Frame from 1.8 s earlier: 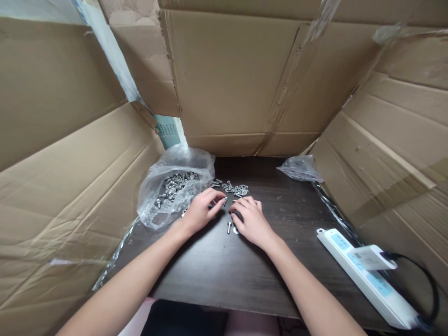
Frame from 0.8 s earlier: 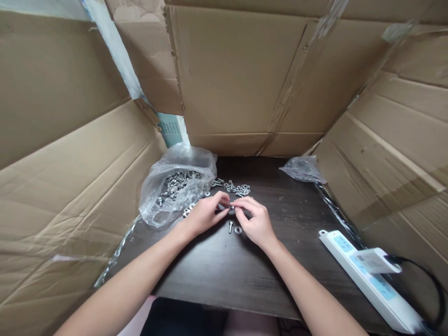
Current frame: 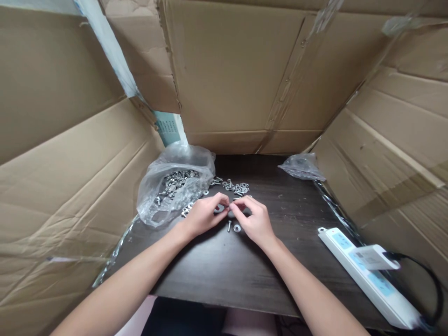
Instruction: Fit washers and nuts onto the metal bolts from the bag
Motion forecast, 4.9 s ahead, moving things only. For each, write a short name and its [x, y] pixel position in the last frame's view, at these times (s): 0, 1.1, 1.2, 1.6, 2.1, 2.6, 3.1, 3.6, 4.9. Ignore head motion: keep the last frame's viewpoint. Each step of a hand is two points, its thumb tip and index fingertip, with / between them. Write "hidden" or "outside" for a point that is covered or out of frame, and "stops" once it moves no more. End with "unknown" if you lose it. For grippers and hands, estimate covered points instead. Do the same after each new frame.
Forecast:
small metal bolt: [228, 207] [227, 201] [229, 205] [229, 206] [229, 204] [228, 199] [225, 198] [227, 202] [230, 205]
left hand: [228, 209]/[227, 205] [225, 203]/[222, 198] [227, 207]/[225, 202] [230, 208]/[229, 204] [231, 206]/[231, 205] [225, 200]/[225, 200] [223, 199]/[222, 199] [226, 205]/[225, 205] [229, 207]/[228, 206]
right hand: [233, 205]/[232, 209] [236, 205]/[234, 205] [235, 205]/[231, 199] [235, 203]/[230, 202] [234, 204]/[230, 198] [235, 209]/[231, 196] [234, 213]/[231, 211] [246, 249]/[242, 249] [237, 205]/[229, 202]

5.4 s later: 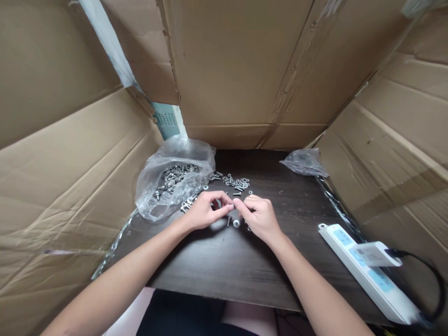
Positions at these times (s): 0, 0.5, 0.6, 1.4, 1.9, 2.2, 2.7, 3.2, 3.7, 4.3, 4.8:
small metal bolt: [232, 203] [226, 191] [227, 193] [228, 197] stops
small metal washer: hidden [227, 189] [228, 192] [229, 197] stops
left hand: [233, 206]/[232, 207] [224, 192]/[223, 194] [226, 194]/[225, 195] [226, 198]/[226, 198] [227, 198]/[226, 198] [226, 200]/[225, 200] stops
right hand: [235, 200]/[239, 217] [243, 194]/[238, 221] [244, 194]/[233, 198] [232, 206]/[227, 193] [241, 205]/[231, 202] [239, 208]/[227, 195] [246, 204]/[235, 202] [245, 210]/[230, 198] [246, 208]/[232, 211] [248, 212]/[231, 209] [247, 213]/[229, 214]

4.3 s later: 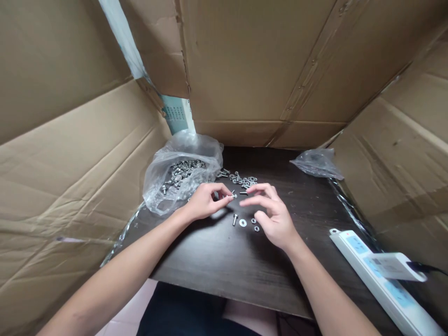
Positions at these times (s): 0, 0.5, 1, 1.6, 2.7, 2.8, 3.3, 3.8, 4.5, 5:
small metal washer: [235, 196] [234, 197] [235, 195] [229, 192] [229, 190] [231, 193] hidden hidden [230, 189] hidden
left hand: [232, 198]/[231, 199] [232, 199]/[231, 200] [232, 199]/[231, 199] [225, 194]/[224, 193] [226, 192]/[225, 191] [228, 194]/[229, 193] [229, 198]/[229, 199] [232, 198]/[231, 200] [228, 191]/[227, 192] [234, 202]/[235, 200]
right hand: [256, 212]/[238, 207] [254, 213]/[235, 212] [255, 212]/[236, 206] [236, 199]/[234, 184] [235, 203]/[228, 198] [241, 193]/[239, 193] [238, 197]/[232, 197] [239, 196]/[233, 192] [242, 201]/[234, 200] [242, 197]/[240, 205]

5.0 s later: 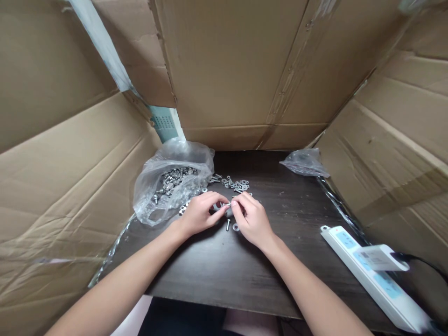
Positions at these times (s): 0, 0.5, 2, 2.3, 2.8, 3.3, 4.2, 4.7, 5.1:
right hand: [234, 202]/[233, 210] [234, 202]/[239, 216] [234, 201]/[238, 216] [233, 208]/[232, 210] [233, 204]/[231, 203] [232, 202]/[230, 203] [237, 200]/[237, 207] [236, 199]/[234, 208] [238, 200]/[232, 208]

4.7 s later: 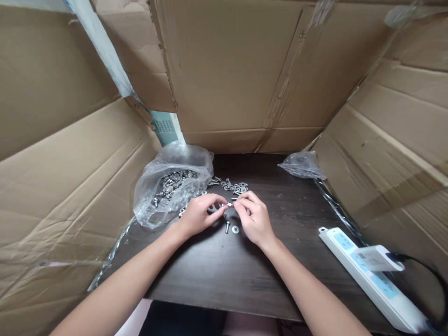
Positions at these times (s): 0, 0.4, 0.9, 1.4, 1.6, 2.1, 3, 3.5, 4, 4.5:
right hand: [235, 201]/[233, 211] [237, 202]/[232, 210] [233, 204]/[235, 216] [232, 206]/[234, 215] [232, 207]/[234, 215] [231, 208]/[235, 219] [230, 205]/[238, 218] [231, 207]/[237, 220] stops

